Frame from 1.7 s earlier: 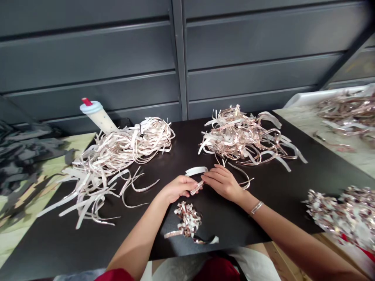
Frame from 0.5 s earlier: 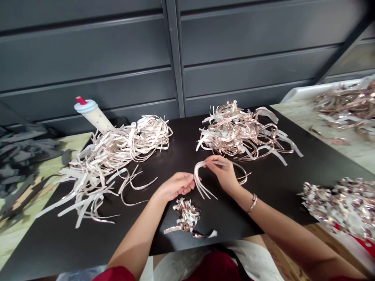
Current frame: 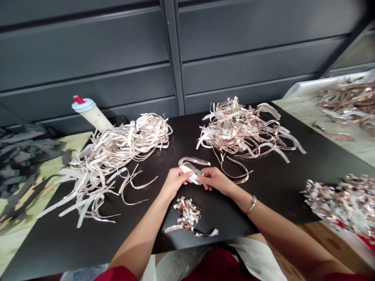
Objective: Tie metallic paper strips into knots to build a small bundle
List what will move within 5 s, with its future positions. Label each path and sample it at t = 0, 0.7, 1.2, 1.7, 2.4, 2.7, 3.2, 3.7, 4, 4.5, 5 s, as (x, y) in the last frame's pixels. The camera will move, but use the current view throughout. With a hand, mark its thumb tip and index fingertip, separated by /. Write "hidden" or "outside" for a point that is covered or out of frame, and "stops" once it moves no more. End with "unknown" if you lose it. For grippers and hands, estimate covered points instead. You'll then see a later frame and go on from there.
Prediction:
rose-gold and white metallic strip: (183, 161) (170, 159) (136, 154) (174, 169) (188, 193) (188, 191) (186, 189) (192, 196) (189, 198) (189, 199) (177, 164)
rose-gold and white metallic strip: (185, 160) (201, 163) (195, 165) (194, 160) stops
rose-gold and white metallic strip: (183, 162) (200, 163) (191, 167) (189, 161) stops
left hand: (195, 172)/(193, 174) (179, 162)/(176, 165) (162, 156)/(160, 156) (191, 168)/(189, 167) (195, 173)/(196, 174) (196, 175)/(199, 178) (197, 173)/(199, 176) (197, 179)/(201, 183) (199, 176)/(201, 180) (197, 177)/(199, 182) (196, 169)/(194, 180)
right hand: (196, 178)/(199, 181) (216, 168)/(215, 173) (214, 170)/(214, 176) (201, 172)/(200, 176) (198, 173)/(195, 176) (200, 174)/(200, 182) (201, 174)/(200, 181) (201, 176)/(203, 183) (204, 175)/(205, 181) (200, 175)/(198, 179) (198, 174)/(199, 176)

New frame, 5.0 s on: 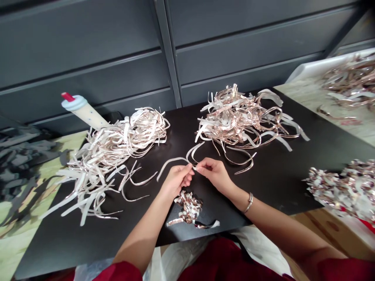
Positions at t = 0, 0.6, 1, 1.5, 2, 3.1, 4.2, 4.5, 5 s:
rose-gold and white metallic strip: (175, 159) (192, 155) (192, 146) (186, 154) (189, 157) (174, 160) (186, 165) stops
rose-gold and white metallic strip: (193, 154) (193, 154) (193, 154) (193, 154) (201, 137) (224, 168) stops
rose-gold and white metallic strip: (187, 155) (187, 155) (187, 155) (187, 155) (200, 140) (215, 159) stops
left hand: (194, 163)/(193, 174) (190, 167)/(188, 174) (196, 172)/(195, 179) (193, 170)/(193, 173) (186, 164)/(187, 158) (193, 175)/(188, 159) (194, 180)/(196, 184) (191, 178)/(195, 163) (195, 181)/(194, 169)
right hand: (196, 168)/(197, 170) (208, 159)/(208, 162) (194, 171)/(198, 171) (201, 164)/(196, 166) (210, 153)/(207, 154) (201, 176)/(185, 169) (189, 180)/(193, 174) (189, 180)/(193, 177) (196, 172)/(190, 170)

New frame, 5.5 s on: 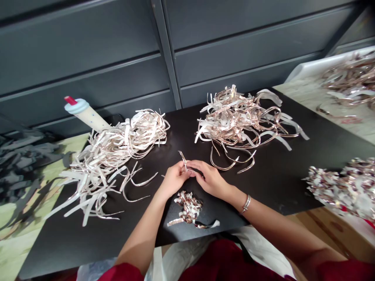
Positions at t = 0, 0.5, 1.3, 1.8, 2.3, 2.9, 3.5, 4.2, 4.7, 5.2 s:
rose-gold and white metallic strip: (185, 164) (186, 162) (143, 155) hidden hidden hidden hidden hidden hidden hidden
rose-gold and white metallic strip: (220, 168) (220, 168) (220, 168) (220, 168) (214, 166) (184, 165) (168, 159) (174, 190) (188, 192) (188, 191)
rose-gold and white metallic strip: (214, 164) (214, 164) (214, 164) (214, 164) (212, 162) (190, 158) (197, 156) stops
left hand: (193, 172)/(193, 167) (191, 167)/(190, 162) (161, 157)/(164, 157) (162, 159)/(161, 153) (183, 165)/(187, 164) (192, 168)/(191, 174) (176, 159)/(177, 161) (190, 168)/(192, 175) (193, 171)/(195, 181) (190, 172)/(192, 182)
right hand: (196, 173)/(187, 166) (203, 177)/(189, 162) (215, 168)/(202, 159) (179, 222)/(171, 197) (220, 169)/(218, 168) (194, 170)/(196, 171) (198, 164)/(200, 168) (194, 167)/(189, 168) (196, 168)/(194, 174) (194, 169)/(194, 174)

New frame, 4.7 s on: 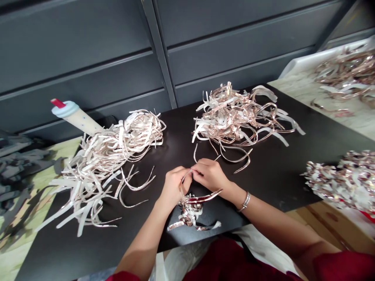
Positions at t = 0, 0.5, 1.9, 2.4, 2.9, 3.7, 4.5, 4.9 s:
rose-gold and white metallic strip: (187, 198) (185, 195) (179, 154) (189, 154) (179, 155) (178, 157) (170, 162) (171, 161)
left hand: (192, 173)/(194, 182) (189, 173)/(191, 184) (194, 175)/(187, 183) (191, 174)/(190, 181) (189, 174)/(191, 181) (190, 180)/(189, 164) (187, 179)/(183, 166) (188, 175)/(181, 160)
right hand: (194, 169)/(193, 175) (193, 171)/(193, 175) (188, 177)/(191, 178) (196, 173)/(194, 174) (190, 172)/(192, 176) (189, 175)/(181, 175) (196, 175)/(181, 168) (196, 177)/(180, 168)

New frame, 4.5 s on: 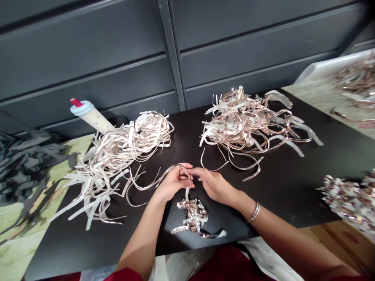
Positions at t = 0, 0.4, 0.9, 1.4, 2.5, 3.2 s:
rose-gold and white metallic strip: (178, 165) (179, 164) (184, 167) (186, 166) (193, 169) (189, 168)
left hand: (195, 183)/(191, 169) (195, 180)/(188, 164) (190, 179)/(190, 167) (192, 175)/(192, 178) (194, 180)/(199, 179) (193, 172)/(194, 165)
right hand: (203, 180)/(189, 172) (203, 182)/(188, 172) (210, 179)/(197, 166) (220, 165)/(223, 164) (200, 172)/(195, 173) (204, 178)/(193, 167)

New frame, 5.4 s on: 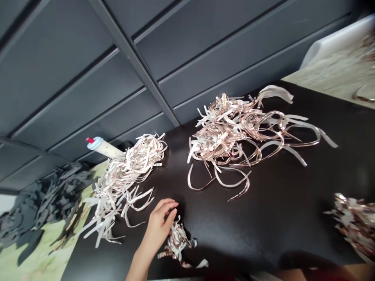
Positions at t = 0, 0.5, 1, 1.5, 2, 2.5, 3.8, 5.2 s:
rose-gold and white metallic strip: (194, 188) (198, 187) (171, 187) (155, 188) (156, 209) (164, 236) (176, 232) (160, 183)
left hand: (175, 209)/(180, 206) (198, 196)/(203, 186) (172, 195)/(178, 194) (161, 199)/(154, 198) (172, 198)/(171, 201) (176, 202)/(181, 207) (179, 207)/(178, 221) (178, 205)/(177, 212)

